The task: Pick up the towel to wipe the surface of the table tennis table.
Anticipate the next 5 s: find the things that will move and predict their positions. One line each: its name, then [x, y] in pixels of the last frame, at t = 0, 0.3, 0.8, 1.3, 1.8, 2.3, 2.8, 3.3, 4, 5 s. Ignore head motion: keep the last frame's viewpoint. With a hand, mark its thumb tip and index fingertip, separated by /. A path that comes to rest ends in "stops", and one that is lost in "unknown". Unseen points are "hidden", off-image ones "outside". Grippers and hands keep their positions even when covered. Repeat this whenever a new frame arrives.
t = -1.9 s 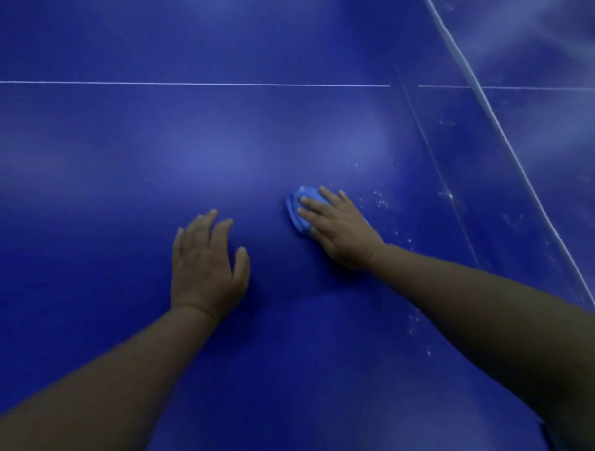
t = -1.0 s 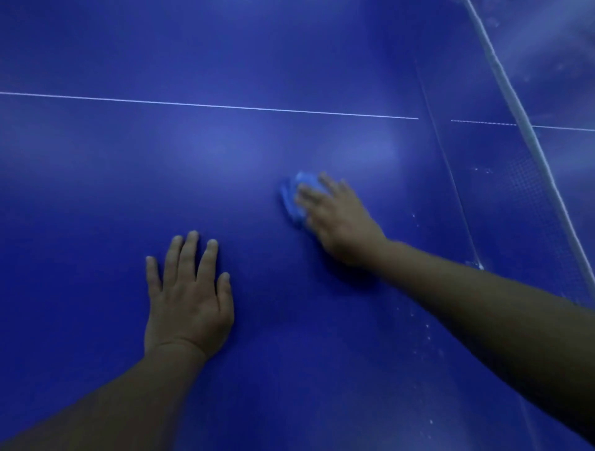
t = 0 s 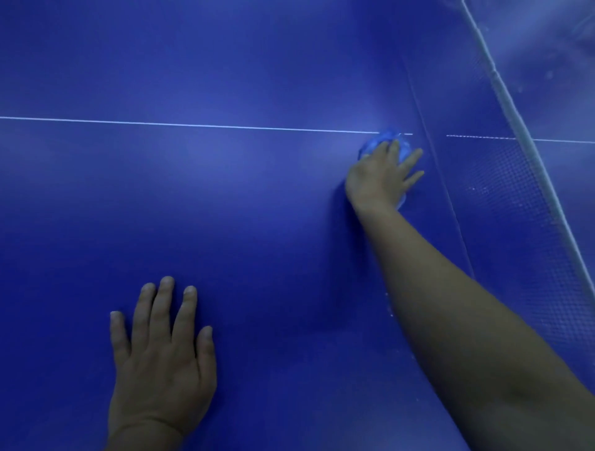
blue towel: [387, 156] [351, 125] [418, 148] [423, 175] [358, 182] [334, 147] [378, 212] [373, 268] [385, 336] outside
left hand: [204, 329]/[185, 293] [205, 329]/[182, 293] [206, 329]/[181, 292] [198, 327]/[175, 294] [203, 329]/[184, 295] [204, 329]/[183, 295] [207, 329]/[185, 290] [201, 370]/[178, 317] outside outside
right hand: [375, 162]/[395, 147] [342, 132]/[350, 115] [402, 149]/[418, 142] [411, 177]/[422, 172] [364, 193]/[357, 180] [333, 158]/[326, 143] [378, 228]/[370, 209] [377, 282]/[367, 260] [384, 357]/[371, 328] outside

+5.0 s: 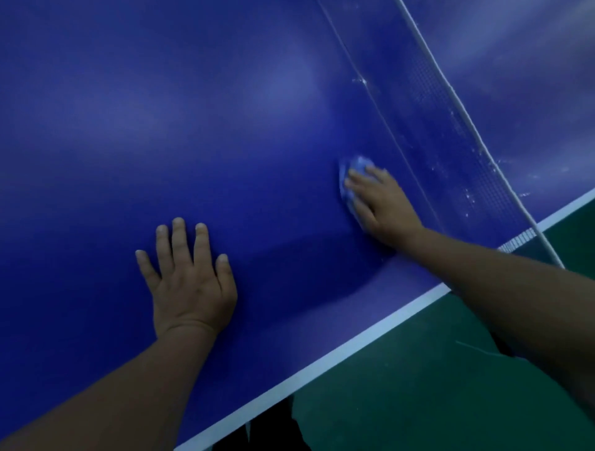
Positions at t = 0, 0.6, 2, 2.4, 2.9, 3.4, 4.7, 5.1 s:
blue towel: [358, 182] [386, 182] [407, 241] [360, 157] [293, 15] [363, 90] [470, 342] [456, 269]
left hand: [221, 255]/[195, 223] [219, 253]/[193, 225] [235, 251]/[210, 220] [293, 149]/[270, 123] [292, 153]/[271, 138] [298, 150]/[272, 130] [371, 282]/[362, 257] [371, 284]/[362, 257]
right hand: [354, 197]/[348, 183] [374, 188]/[378, 176] [391, 247]/[400, 234] [349, 176]/[351, 159] [282, 15]/[284, 12] [350, 98]/[358, 89] [478, 362]/[468, 347] [446, 293]/[453, 273]

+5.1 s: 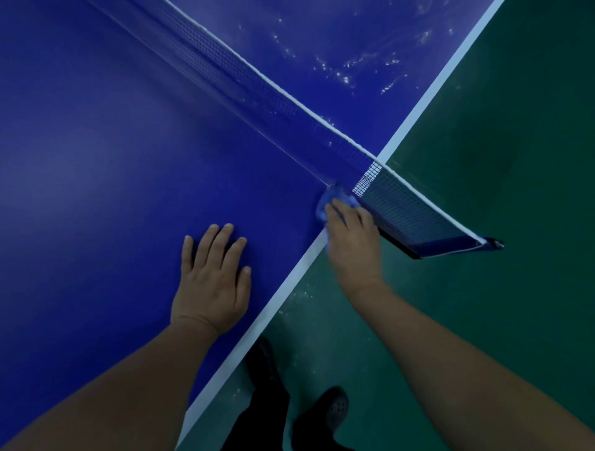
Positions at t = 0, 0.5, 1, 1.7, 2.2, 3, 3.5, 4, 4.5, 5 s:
blue towel: [336, 205] [414, 277] [566, 224] [505, 67] [324, 29] [304, 114] [278, 119] [284, 124] [345, 163] [358, 165]
left hand: [245, 267]/[237, 241] [276, 275]/[265, 251] [518, 292]/[477, 265] [530, 125]/[496, 111] [386, 163]/[364, 162] [392, 171]/[361, 188] [402, 183]/[373, 205] [401, 187]/[374, 211] stops
right hand: [337, 232]/[335, 210] [417, 286]/[418, 271] [579, 235]/[557, 215] [518, 73]/[494, 58] [331, 27]/[317, 23] [317, 115]/[293, 119] [281, 117]/[266, 122] [288, 125]/[276, 133] [363, 166]/[339, 178] [373, 163]/[349, 174]

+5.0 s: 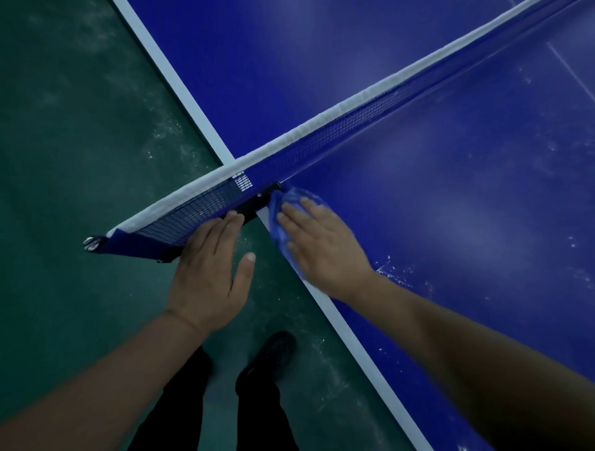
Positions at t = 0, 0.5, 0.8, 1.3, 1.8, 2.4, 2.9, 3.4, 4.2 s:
blue towel: [294, 221] [277, 235] [456, 164] [428, 206] [435, 238] [411, 272] [459, 414] [466, 391] [334, 339]
left hand: [248, 252]/[234, 220] [247, 252]/[234, 221] [254, 253]/[243, 216] [344, 210]/[351, 189] [357, 202]/[365, 185] [358, 203]/[366, 189] [358, 212]/[366, 190] stops
right hand: [291, 236]/[288, 213] [274, 250]/[265, 229] [455, 167]/[457, 158] [427, 211]/[425, 191] [428, 245]/[434, 224] [399, 284]/[403, 265] [469, 406]/[491, 416] [465, 379]/[491, 392] [329, 357]/[322, 337]

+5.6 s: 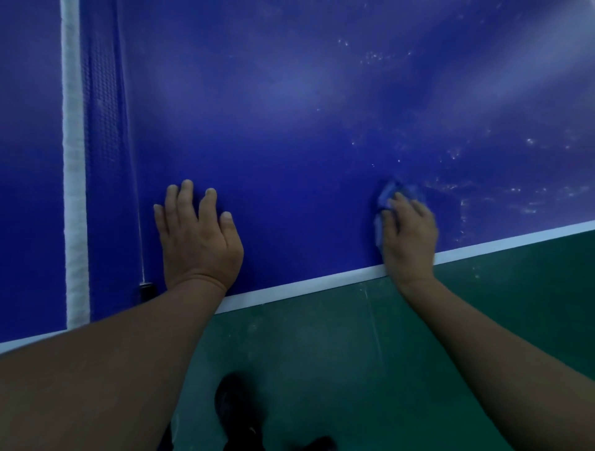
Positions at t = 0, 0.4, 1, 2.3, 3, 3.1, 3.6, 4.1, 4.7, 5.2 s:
blue towel: [396, 206] [403, 198] [416, 216] [380, 205] [305, 176] [376, 154] [399, 149] [256, 166] [299, 107] [305, 107]
left hand: [222, 212]/[203, 191] [222, 213]/[204, 191] [222, 213]/[203, 191] [222, 212]/[204, 190] [219, 211]/[202, 191] [221, 212]/[201, 191] [221, 213]/[203, 193] [216, 211]/[189, 192] [221, 227]/[183, 223] [221, 232]/[188, 225]
right hand: [387, 213]/[390, 200] [395, 199]/[403, 187] [418, 210]/[411, 207] [362, 200]/[371, 173] [286, 184]/[286, 159] [355, 143]/[367, 123] [382, 134]/[398, 115] [230, 186]/[217, 150] [273, 108]/[270, 80] [274, 116]/[267, 88]

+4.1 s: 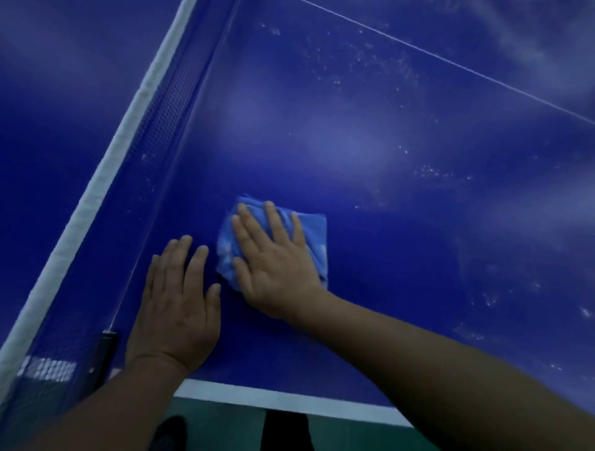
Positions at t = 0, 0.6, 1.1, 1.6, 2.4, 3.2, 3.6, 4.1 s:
blue towel: [272, 245] [338, 199] [343, 202] [273, 236] [261, 143] [321, 127] [351, 113] [305, 105]
left hand: [212, 282]/[197, 251] [209, 301]/[178, 279] [208, 305]/[182, 282] [200, 304]/[170, 279] [206, 304]/[186, 277] [231, 251]/[208, 230] [248, 136]/[230, 119] [247, 141]/[230, 124]
right hand: [238, 257]/[241, 217] [311, 193]/[319, 166] [309, 202]/[313, 172] [241, 256]/[227, 227] [231, 145]/[225, 121] [291, 123]/[297, 97] [324, 113]/[327, 91] [281, 117]/[272, 95]

